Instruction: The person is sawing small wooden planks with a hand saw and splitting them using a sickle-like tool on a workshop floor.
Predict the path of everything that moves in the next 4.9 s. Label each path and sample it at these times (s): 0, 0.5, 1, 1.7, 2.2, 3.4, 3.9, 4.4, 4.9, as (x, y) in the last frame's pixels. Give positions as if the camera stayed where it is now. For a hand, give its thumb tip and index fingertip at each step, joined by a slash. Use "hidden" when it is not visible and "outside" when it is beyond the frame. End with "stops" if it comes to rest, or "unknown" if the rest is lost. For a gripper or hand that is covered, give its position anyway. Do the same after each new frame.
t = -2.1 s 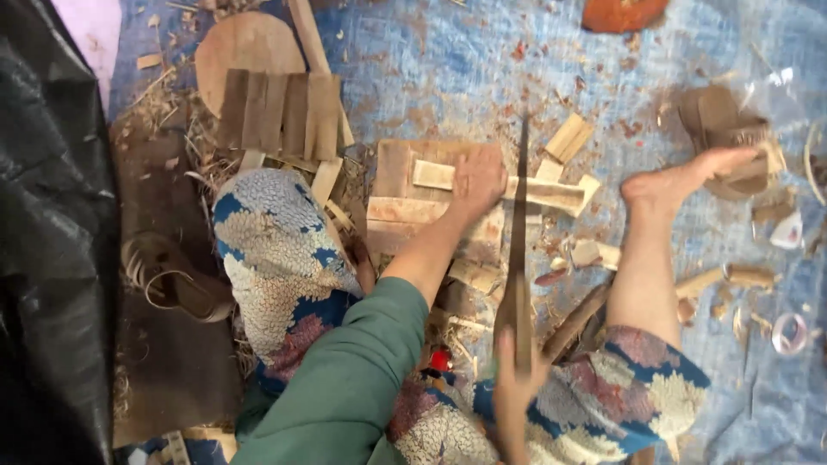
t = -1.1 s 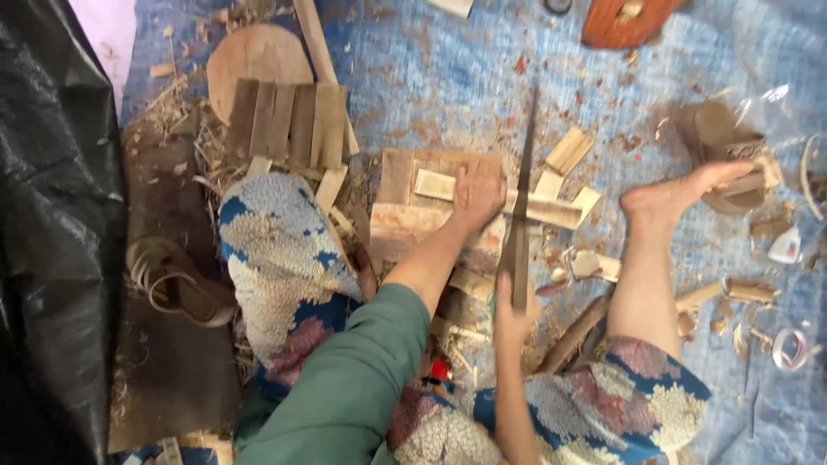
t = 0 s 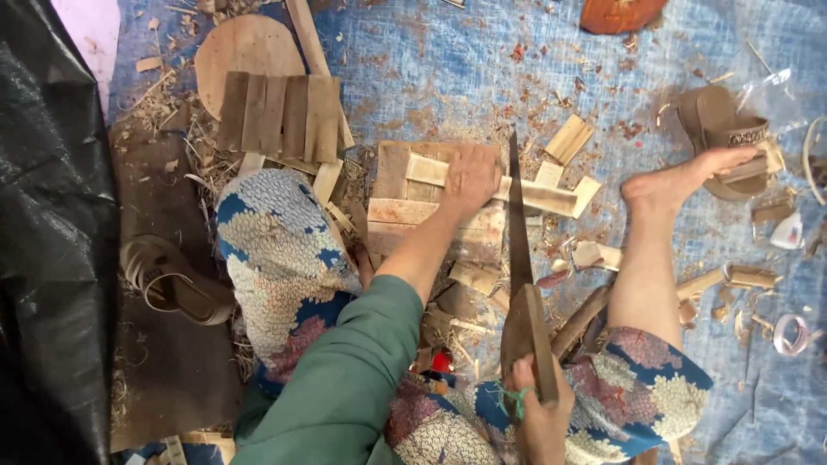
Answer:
hand saw with wooden handle: (521, 274) (566, 231) (526, 288) (524, 264) (521, 292) (524, 289) (534, 280) (519, 282) (515, 293)
long pale bamboo slat: (492, 185) (483, 176) (493, 175) (499, 187) (494, 181) (496, 184) (499, 166) stops
left hand: (494, 161)/(488, 164) (495, 159)/(489, 156) (495, 155)/(490, 159) (500, 167)/(494, 166) (497, 158)/(491, 157) (494, 158)/(490, 154) (491, 149)/(491, 152) (493, 172)/(487, 155) (473, 168)/(491, 162)
right hand: (519, 361)/(513, 370) (641, 244)/(612, 234) (523, 389)/(523, 402) (518, 337)/(515, 339) (517, 382)/(514, 384) (509, 349)/(506, 357) (522, 375)/(519, 380) (509, 380)/(507, 392) (500, 391)/(497, 401)

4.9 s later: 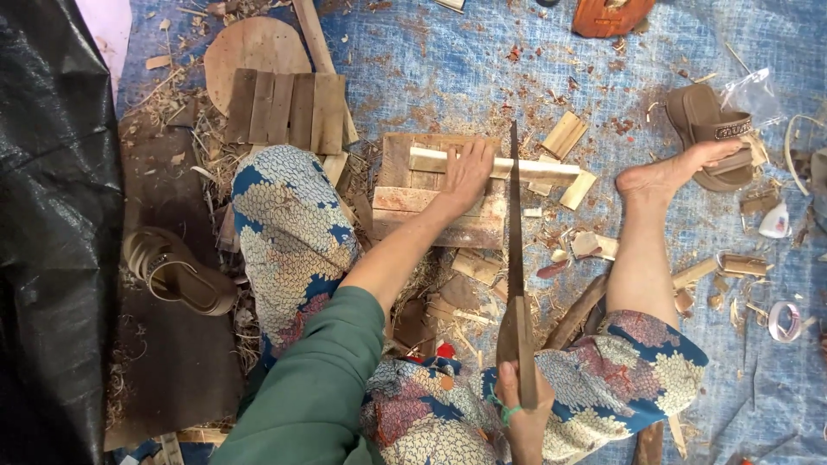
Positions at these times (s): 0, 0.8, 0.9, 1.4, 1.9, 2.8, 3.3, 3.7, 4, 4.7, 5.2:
hand saw with wooden handle: (516, 274) (523, 281) (524, 277) (524, 271) (521, 263) (525, 288) (531, 292) (574, 310) (618, 191) (533, 275) (527, 293)
left hand: (473, 164)/(490, 158) (503, 172)/(499, 164) (501, 168)/(498, 163) (504, 169)/(499, 161) (513, 161)/(501, 155) (498, 146)/(494, 151) (507, 149)/(504, 149) (512, 162)/(508, 160) (508, 163)/(505, 163) (503, 163)/(501, 162) (497, 167)/(491, 167)
right hand: (504, 367)/(500, 380) (499, 376)/(493, 383) (501, 372)/(495, 378) (500, 362)/(495, 370) (500, 359)/(496, 367) (520, 380)/(519, 385) (543, 392)/(539, 396) (738, 157)/(752, 155) (776, 176)/(735, 163) (536, 375)/(531, 393) (538, 395)/(537, 400)

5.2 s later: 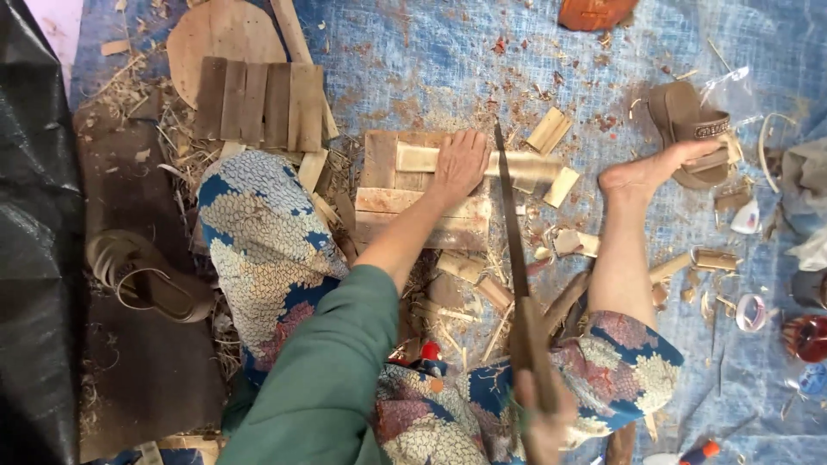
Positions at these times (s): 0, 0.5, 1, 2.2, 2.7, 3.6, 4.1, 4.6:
hand saw with wooden handle: (521, 282) (549, 288) (559, 227) (576, 269) (576, 269) (576, 269) (534, 187) (547, 198)
long pale bamboo slat: (478, 163) (471, 121) (447, 113) (456, 265) (345, 174) (348, 103) stops
short pale bamboo piece: hidden hidden hidden (546, 200) (510, 277) (463, 276) (428, 254) (420, 228)
left hand: (487, 149)/(480, 149) (458, 113)/(485, 105) (444, 155)/(438, 142) (481, 249)/(477, 259) (354, 162)/(339, 163) (483, 258)/(487, 255) (452, 239)/(449, 231) (415, 210)/(412, 200)
right hand: (527, 381)/(526, 385) (647, 309)/(645, 288) (733, 181)/(727, 166) (540, 215)/(553, 235) (531, 277)/(506, 280) (508, 253)/(496, 250) (494, 255)/(500, 249) (537, 261)/(559, 251)

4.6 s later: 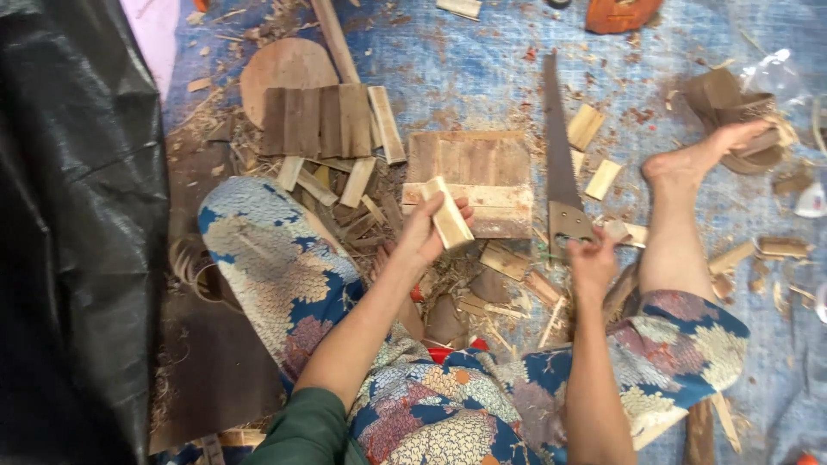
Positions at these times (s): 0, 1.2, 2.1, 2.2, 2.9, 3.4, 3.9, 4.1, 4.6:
short pale bamboo piece: (447, 213) (467, 192) (452, 161) (456, 164) (485, 144) (486, 145) (490, 143) (490, 141) (488, 136)
long-handled hooked sickle knife: hidden (626, 323) (684, 183) (619, 173) (522, 220) (525, 217) (527, 215) (547, 192) (547, 179)
left hand: (440, 194)/(438, 190) (476, 196)/(466, 165) (456, 176)/(450, 144) (462, 175)/(462, 150) (482, 149)/(484, 137) (483, 149)/(484, 137) (487, 149)/(487, 139) (486, 147)/(486, 139) (481, 144)/(483, 135)
right hand: (573, 248)/(595, 235) (605, 341)/(626, 341) (678, 162)/(703, 143) (605, 193)/(622, 183) (524, 237)/(530, 211) (525, 233)/(529, 206) (528, 226)/(535, 203) (536, 218)/(545, 194) (535, 209)/(548, 182)

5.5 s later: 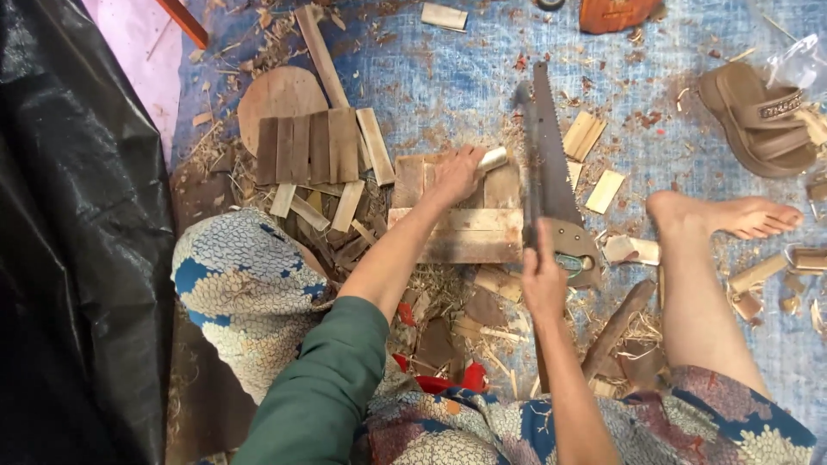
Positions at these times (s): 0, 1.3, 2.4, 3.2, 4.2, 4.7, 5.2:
long-handled hooked sickle knife: (532, 226) (523, 243) (524, 236) (522, 242) (534, 235) (540, 227) (519, 232)
left hand: (481, 171)/(480, 160) (503, 178)/(504, 160) (480, 171)/(481, 161) stops
right hand: (530, 251)/(539, 221) (524, 251)/(529, 229) (529, 252)/(530, 223) (524, 254)/(526, 224) (537, 252)/(544, 226) (534, 245)/(543, 218) (519, 245)/(521, 217)

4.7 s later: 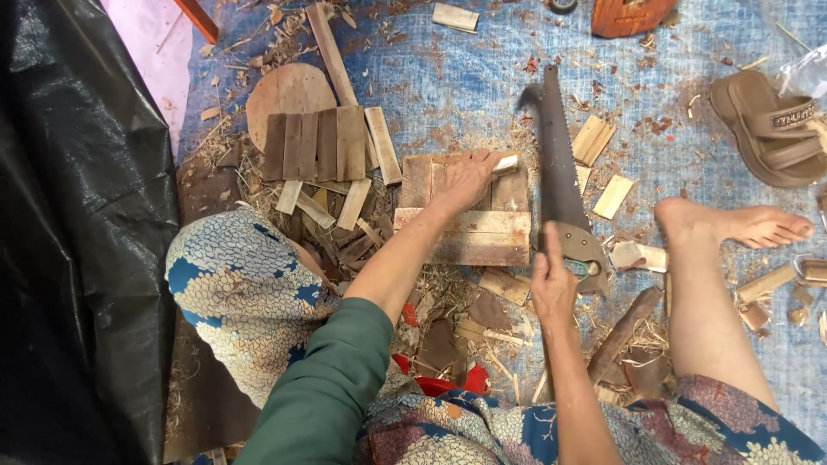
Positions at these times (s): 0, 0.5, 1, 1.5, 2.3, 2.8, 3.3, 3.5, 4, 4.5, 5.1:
short pale bamboo piece: (500, 165) (495, 159) (497, 166) (502, 178) (504, 149) (505, 157) (501, 144) (503, 145) (503, 145) (501, 150) (495, 148)
long-handled hooked sickle knife: (547, 232) (525, 237) (526, 243) (545, 233) (540, 233) (537, 239) (534, 228) (561, 214) (561, 211) (542, 225) (526, 233)
left hand: (491, 175)/(494, 163) (489, 173)/(492, 161) (491, 172)/(494, 160) (506, 188)/(521, 148) (500, 160)/(502, 146) (498, 162)/(498, 153) (495, 158)/(494, 152) (498, 154)/(496, 147) (500, 151)/(496, 145) (496, 154)/(494, 148) (489, 155)/(489, 149)
right hand: (540, 250)/(550, 223) (525, 251)/(528, 222) (524, 256)/(528, 226) (545, 247)/(554, 221) (540, 250)/(546, 223) (543, 247)/(545, 220) (538, 247)/(539, 219) (552, 228)/(563, 199) (547, 232)/(557, 201) (540, 236)/(548, 203) (528, 237)/(531, 207)

